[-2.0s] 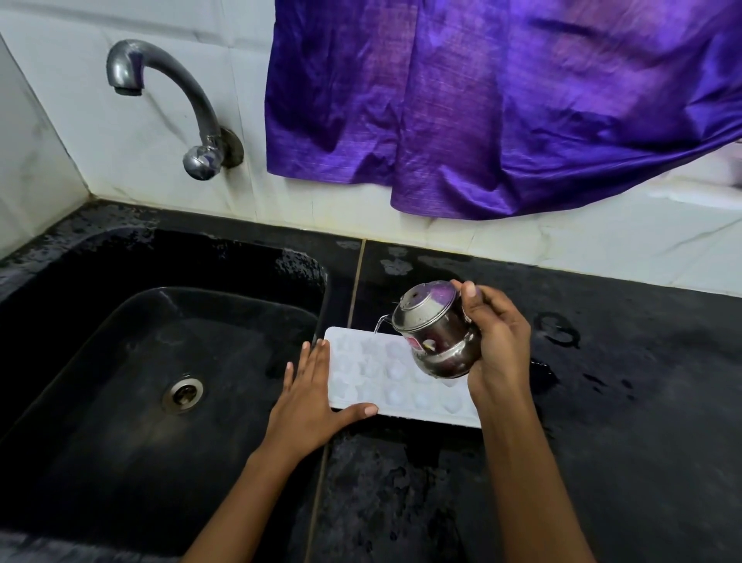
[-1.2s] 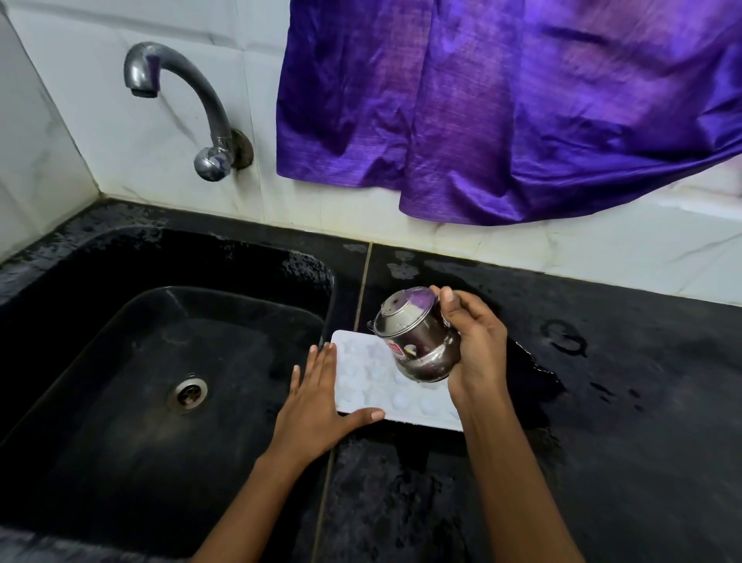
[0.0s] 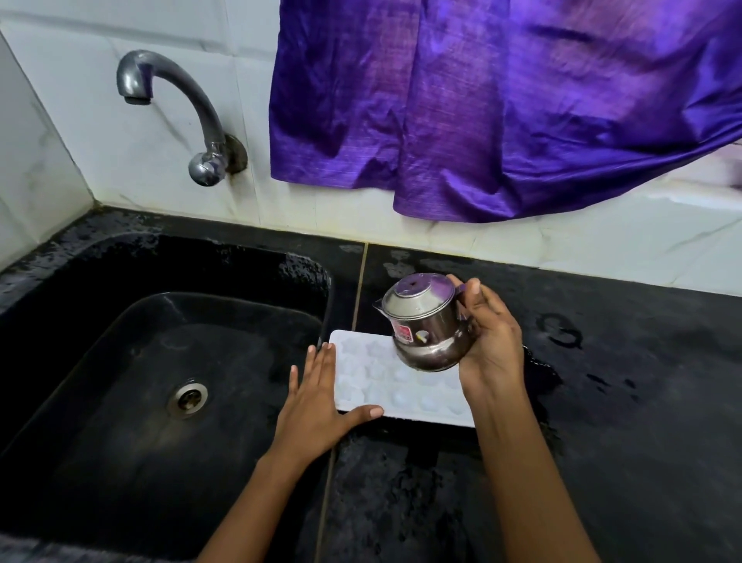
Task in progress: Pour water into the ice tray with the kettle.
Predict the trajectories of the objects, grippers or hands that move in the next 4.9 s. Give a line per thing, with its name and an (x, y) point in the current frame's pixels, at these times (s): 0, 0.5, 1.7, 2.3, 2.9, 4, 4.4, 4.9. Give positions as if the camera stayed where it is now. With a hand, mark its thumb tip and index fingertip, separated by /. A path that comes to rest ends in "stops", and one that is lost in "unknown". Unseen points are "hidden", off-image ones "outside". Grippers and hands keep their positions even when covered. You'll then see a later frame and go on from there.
small steel kettle: (427, 323) (548, 355) (580, 382) (572, 382) (543, 376) (551, 371) (539, 371) (514, 368)
right hand: (467, 282)/(459, 281) (599, 315)/(587, 316) (616, 339)/(609, 336) (615, 340)/(601, 339) (569, 332)/(567, 332) (577, 324)/(580, 329) (577, 326)/(571, 328) (539, 324)/(541, 325)

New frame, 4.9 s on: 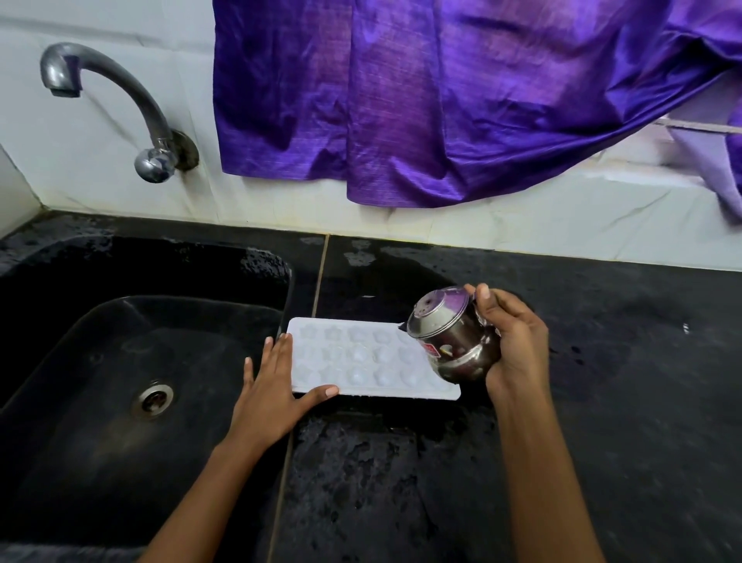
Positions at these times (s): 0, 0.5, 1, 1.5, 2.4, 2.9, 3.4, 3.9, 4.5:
small steel kettle: (453, 334) (454, 330) (457, 326) (446, 331) (424, 323) (423, 321) (409, 325) (393, 326) (393, 316)
right hand: (473, 291)/(474, 292) (471, 284)/(473, 286) (474, 281)/(474, 281) (476, 285)/(468, 286) (434, 276)/(435, 277) (434, 275)/(438, 275) (430, 279)/(427, 278) (405, 279)/(403, 282) (402, 267)/(403, 268)

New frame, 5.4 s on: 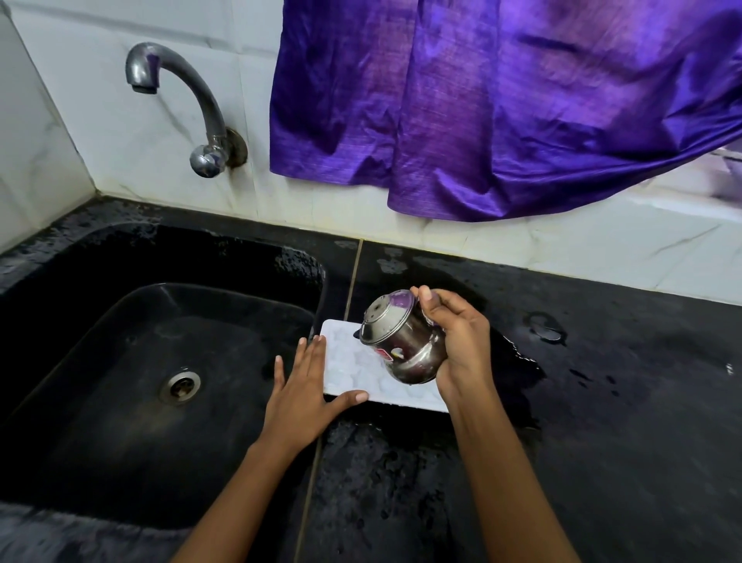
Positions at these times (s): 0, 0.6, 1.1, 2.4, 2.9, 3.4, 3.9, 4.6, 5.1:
small steel kettle: (403, 337) (402, 326) (404, 327) (560, 383) (572, 380) (567, 381) (545, 375) (533, 372) (540, 368)
right hand: (418, 292)/(415, 294) (413, 281)/(410, 286) (420, 281)/(418, 283) (581, 338)/(578, 339) (599, 335)/(592, 333) (594, 336)/(584, 336) (574, 332)/(560, 330) (545, 326)/(546, 329) (555, 325)/(553, 328)

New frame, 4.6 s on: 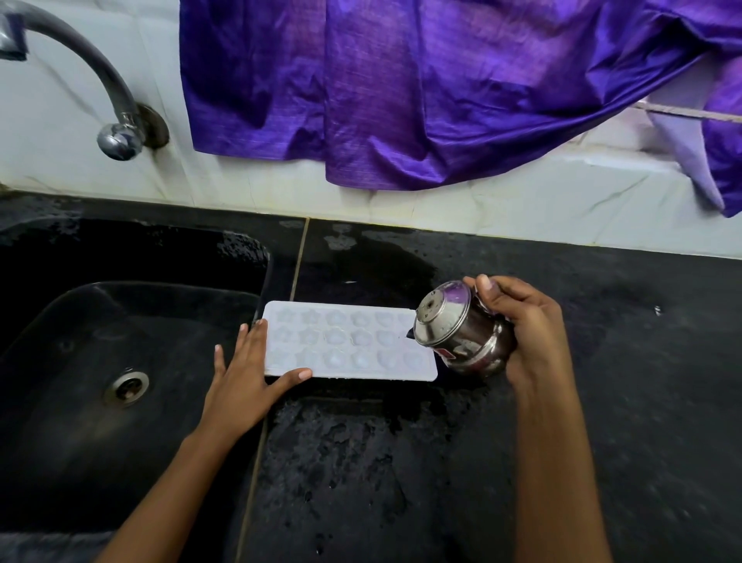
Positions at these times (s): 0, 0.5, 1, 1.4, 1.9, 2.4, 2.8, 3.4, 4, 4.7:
small steel kettle: (463, 329) (469, 324) (459, 326) (439, 328) (434, 327) (439, 323) (431, 325) (401, 326) stops
right hand: (471, 283)/(473, 286) (479, 280)/(479, 284) (484, 278)/(477, 281) (452, 282)/(448, 283) (439, 283)/(441, 285) (443, 278)/(446, 281) (444, 278)/(442, 279) (407, 280)/(407, 280) (396, 278)/(398, 276) (404, 275)/(405, 277)

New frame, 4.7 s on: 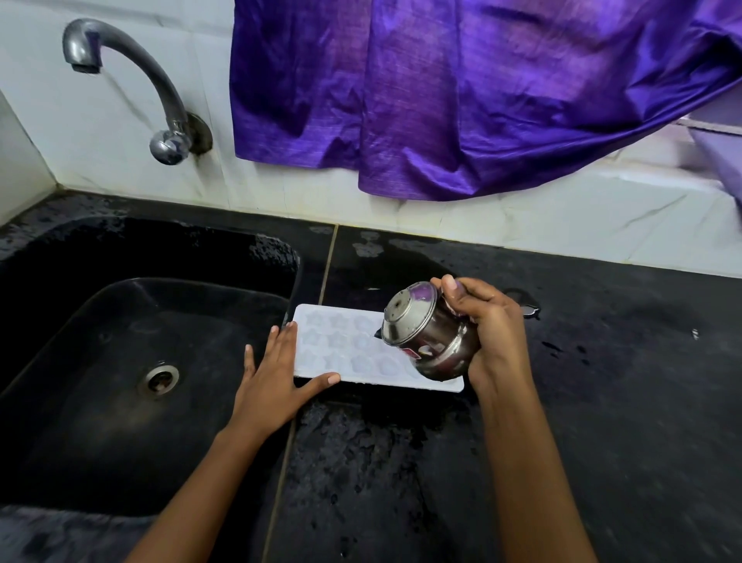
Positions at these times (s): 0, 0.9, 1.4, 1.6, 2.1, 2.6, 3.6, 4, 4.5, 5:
small steel kettle: (430, 331) (400, 331) (397, 322) (399, 319) (393, 326) (368, 329) (364, 310) (363, 320) (364, 302) (377, 263)
left hand: (336, 376)/(291, 316) (336, 375)/(291, 317) (335, 375)/(291, 316) (335, 375)/(291, 316) (334, 375)/(292, 317) (333, 376)/(290, 317) (334, 376)/(291, 316) (333, 376)/(288, 317) (351, 321)/(339, 279) (370, 268)/(360, 242)
right hand: (438, 285)/(439, 287) (404, 290)/(406, 289) (399, 282)/(401, 282) (401, 277)/(405, 278) (402, 280)/(400, 281) (372, 289)/(372, 286) (360, 266)/(362, 265) (371, 279)/(372, 275) (404, 268)/(393, 274) (412, 251)/(406, 247)

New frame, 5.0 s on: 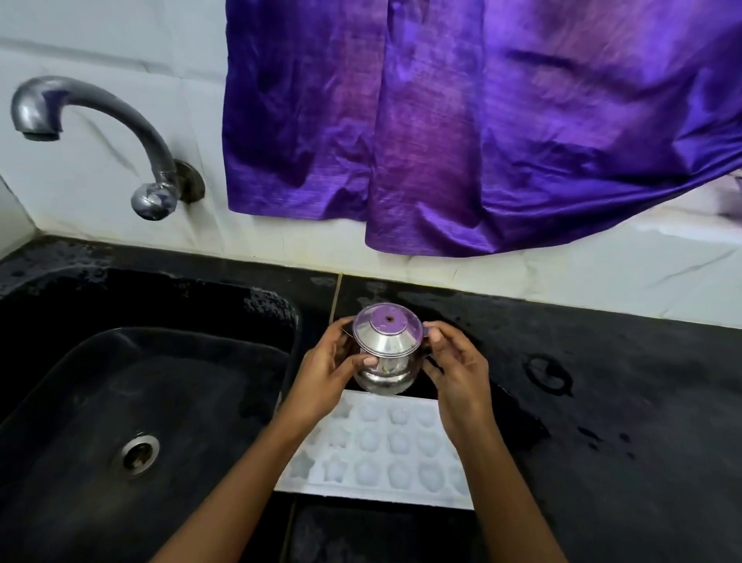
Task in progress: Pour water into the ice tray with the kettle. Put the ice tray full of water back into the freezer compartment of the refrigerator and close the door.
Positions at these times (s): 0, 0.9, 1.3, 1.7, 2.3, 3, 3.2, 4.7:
white ice tray: (383, 446) (383, 446) (383, 446) (378, 440) (374, 441) (314, 505) (276, 544) hidden
left hand: (379, 360)/(367, 320) (372, 347)/(353, 305) (356, 448)/(315, 358) (342, 502)/(286, 387) (339, 526)/(293, 399) outside/(183, 498) outside unknown
right hand: (429, 332)/(420, 325) (422, 325)/(420, 314) (425, 401)/(460, 360) (417, 530)/(470, 408) (413, 524)/(467, 406) outside/(419, 443) outside/(387, 466) unknown

